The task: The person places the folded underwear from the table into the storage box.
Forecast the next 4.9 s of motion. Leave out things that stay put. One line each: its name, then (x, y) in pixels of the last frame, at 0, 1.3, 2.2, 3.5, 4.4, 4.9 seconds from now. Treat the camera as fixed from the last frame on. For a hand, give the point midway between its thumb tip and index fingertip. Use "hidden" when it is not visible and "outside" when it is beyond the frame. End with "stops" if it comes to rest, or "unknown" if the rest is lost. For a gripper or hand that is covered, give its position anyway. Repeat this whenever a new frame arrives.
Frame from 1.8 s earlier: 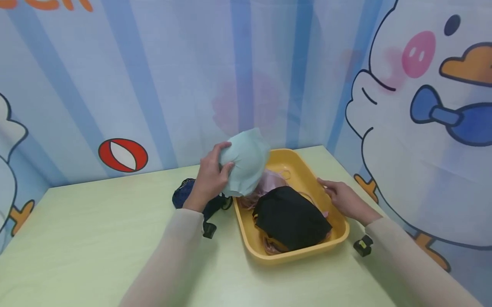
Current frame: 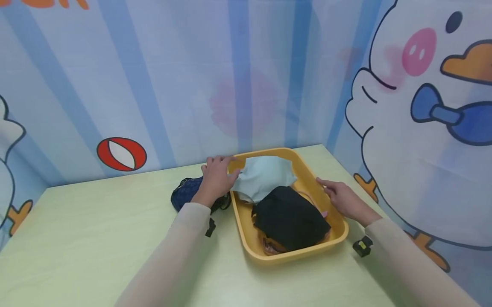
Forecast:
navy blue lace bra: (191, 194) (191, 194) (199, 196) (187, 183) (182, 153) (206, 131)
left hand: (238, 163) (187, 185) (190, 186) (186, 168) (180, 140) (198, 123)

